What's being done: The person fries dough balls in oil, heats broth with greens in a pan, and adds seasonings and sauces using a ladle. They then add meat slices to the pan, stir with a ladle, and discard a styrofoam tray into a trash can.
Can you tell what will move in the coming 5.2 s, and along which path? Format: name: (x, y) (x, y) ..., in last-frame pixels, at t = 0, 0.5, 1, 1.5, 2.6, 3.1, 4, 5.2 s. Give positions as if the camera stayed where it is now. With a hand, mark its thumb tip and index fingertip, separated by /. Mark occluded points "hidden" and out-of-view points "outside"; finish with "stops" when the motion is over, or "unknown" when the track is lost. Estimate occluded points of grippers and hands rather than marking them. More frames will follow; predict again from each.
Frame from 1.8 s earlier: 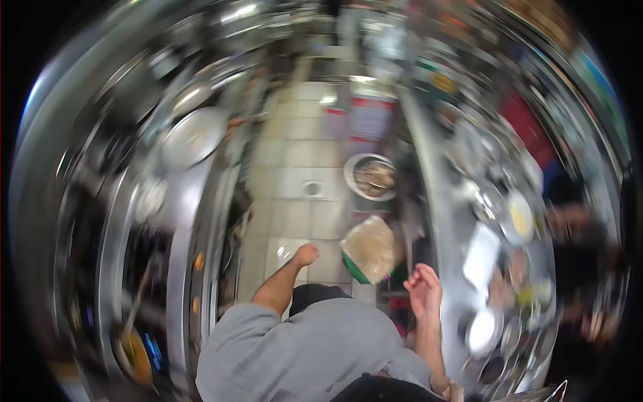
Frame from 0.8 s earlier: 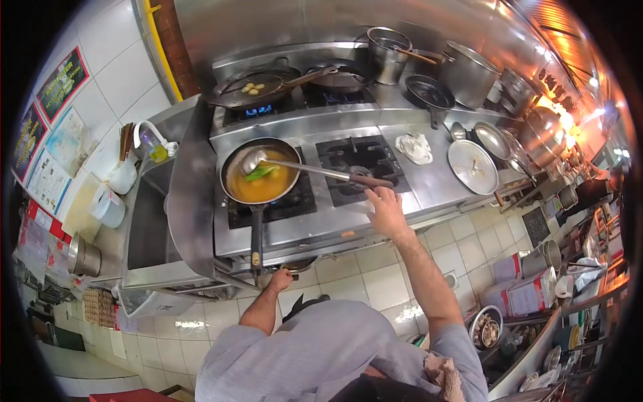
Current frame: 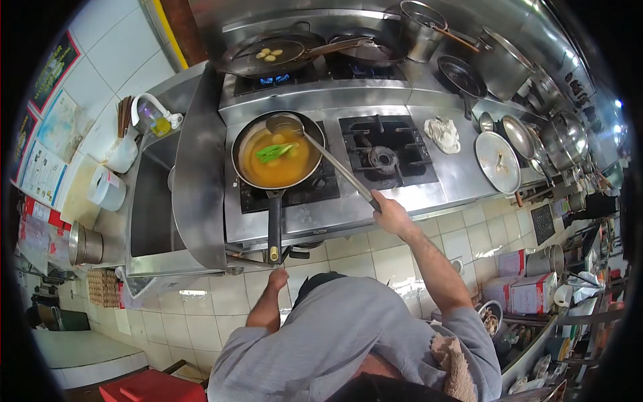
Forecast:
long steel ladle with wooden handle: (330, 157) (361, 186) (455, 294) (405, 349) outside outside outside outside
left hand: (286, 277)/(286, 277) (332, 270)/(331, 269) (429, 318)/(440, 299) (401, 367)/(414, 368) outside outside outside outside
right hand: (377, 215)/(374, 193) (412, 276)/(417, 249) (450, 373)/(459, 354) (411, 390)/(405, 388) unknown

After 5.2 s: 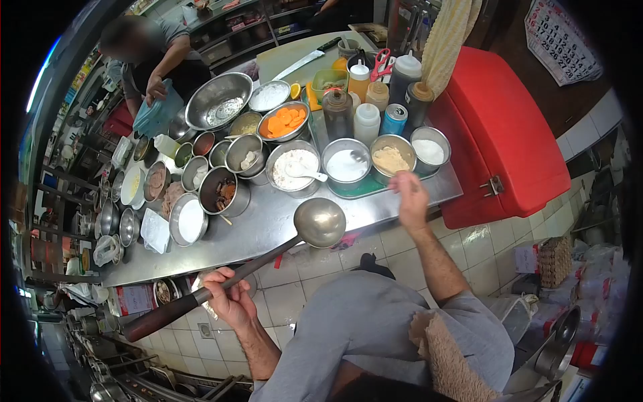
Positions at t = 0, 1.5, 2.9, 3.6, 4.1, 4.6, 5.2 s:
long steel ladle with wooden handle: (252, 265) (286, 255) (326, 235) (343, 233) (330, 236) (294, 263) (285, 266)
small metal spoon: (379, 167) (421, 173) (451, 155) (456, 149) (462, 160) (447, 152) (447, 152)
left hand: (202, 285)/(220, 278) (219, 273)/(245, 270) (257, 245)/(286, 245) (279, 244)/(306, 242) (267, 238)/(296, 239) (231, 282)/(258, 278) (208, 307)/(238, 299)
right hand: (402, 178)/(395, 176) (430, 189)/(427, 185) (450, 165)/(447, 164) (470, 161)/(463, 160) (483, 176)/(475, 172) (427, 123)/(446, 99) (413, 113)/(426, 87)

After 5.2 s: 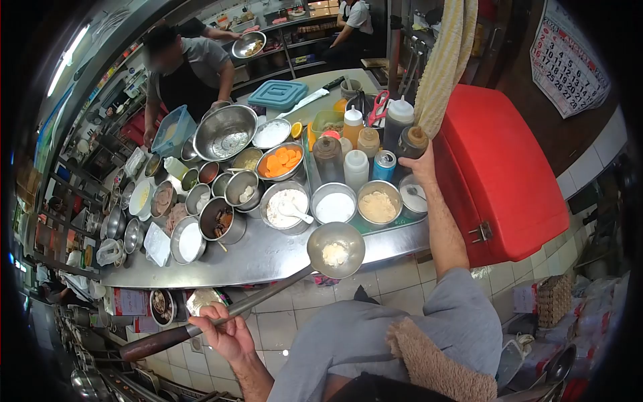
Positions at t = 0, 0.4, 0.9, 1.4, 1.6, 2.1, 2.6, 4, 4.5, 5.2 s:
long steel ladle with wooden handle: (257, 297) (260, 282) (263, 282) (266, 283) (267, 281) (273, 276) (267, 296) outside outside outside
dark sauce squeeze bottle with brown cap: (411, 149) (430, 162) (418, 274) (419, 279) (420, 276) (430, 251) (426, 134) hidden hidden hidden
left hand: (189, 320)/(214, 318) (184, 298)/(208, 295) (196, 290)/(222, 289) (204, 288)/(230, 290) (204, 289)/(230, 289) (195, 295)/(221, 293) (192, 335)/(216, 327) outside outside outside
right hand: (400, 160)/(416, 133) (423, 177)/(434, 133) (414, 288)/(402, 252) (416, 292)/(404, 261) (417, 290)/(405, 258) (430, 266)/(417, 223) (418, 138)/(434, 111) outside outside outside

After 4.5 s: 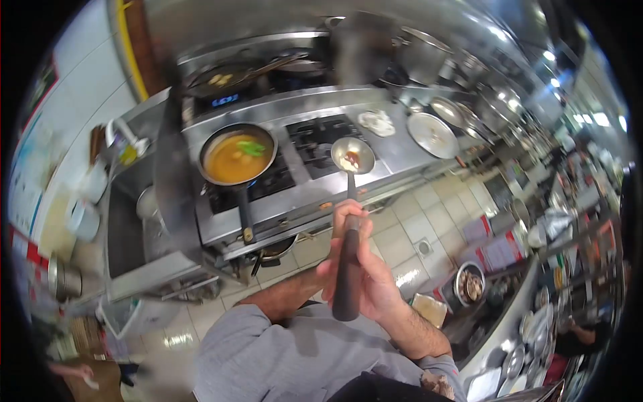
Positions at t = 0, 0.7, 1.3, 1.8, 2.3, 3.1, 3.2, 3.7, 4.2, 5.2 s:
long steel ladle with wooden handle: (352, 206) (279, 176) (250, 184) (255, 185) (274, 177) (266, 187) stops
left hand: (368, 221)/(357, 209) (226, 253)/(220, 246) (239, 295)/(239, 299) (243, 298)/(241, 297) (244, 298)/(241, 297) (275, 306)/(273, 306) (282, 303)/(279, 302) (336, 267)/(334, 266) (348, 244)/(346, 246) (351, 124)/(344, 119)
right hand: (369, 240)/(337, 244) (297, 218)/(299, 206) (265, 213)/(262, 210) (275, 215)/(271, 212) (297, 220)/(292, 195) (401, 294)/(400, 295) (408, 325)/(407, 324) (397, 326)/(400, 324) (427, 297)/(427, 299) (437, 244)/(437, 245)

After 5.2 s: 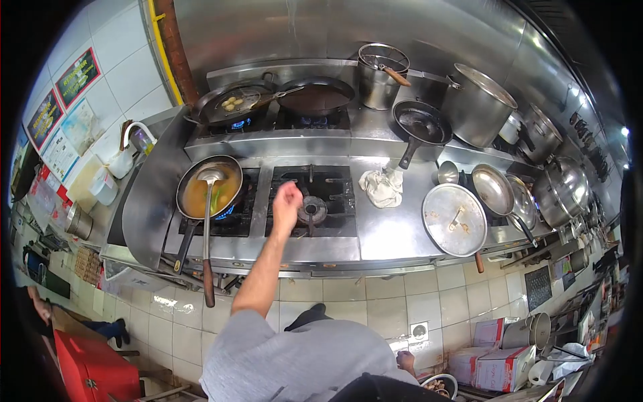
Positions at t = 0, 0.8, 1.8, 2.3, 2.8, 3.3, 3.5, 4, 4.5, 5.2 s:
left hand: (300, 192)/(295, 184) (290, 97)/(271, 96) (274, 293)/(271, 292) (251, 269)/(234, 266) (247, 265)/(232, 264) (243, 264)/(236, 261) (243, 263)/(238, 260) (238, 263)/(237, 259) stops
right hand: (397, 352)/(397, 352) (387, 345)/(387, 343) (389, 341)/(389, 340) (378, 353)/(380, 351) (367, 351)/(369, 349) (372, 348)/(374, 346) (373, 347)/(376, 345) (372, 349)/(375, 348) (369, 353)/(372, 351) (365, 359)/(367, 359)

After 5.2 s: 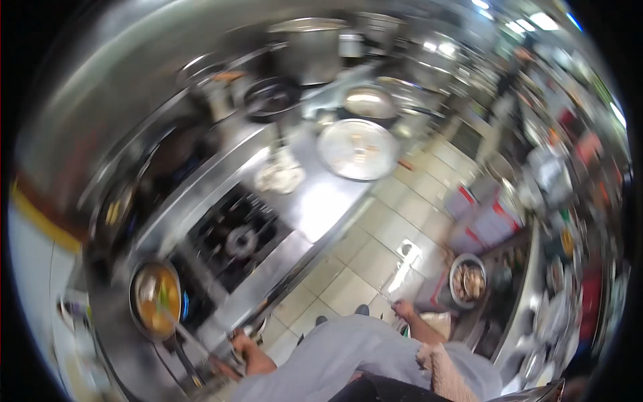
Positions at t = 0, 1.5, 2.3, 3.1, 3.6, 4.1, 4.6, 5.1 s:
stove burner knob: (235, 336) hidden hidden hidden hidden hidden hidden (246, 357)
steel bowl of meat slices: hidden outside outside outside (541, 386) (449, 314) (371, 324) (363, 332)
left hand: (231, 332)/(227, 327) (403, 261)/(398, 256) (424, 271)/(422, 268) (403, 317)/(399, 309) (453, 330)/(452, 318) (427, 310)/(425, 302) (350, 318)/(345, 302) (338, 336)/(333, 323)
right hand: (391, 307)/(393, 306) (419, 355)/(420, 358) (551, 382)/(575, 337) outside outside/(527, 400) (457, 328)/(462, 316) (376, 322)/(363, 302) (377, 336)/(360, 321)

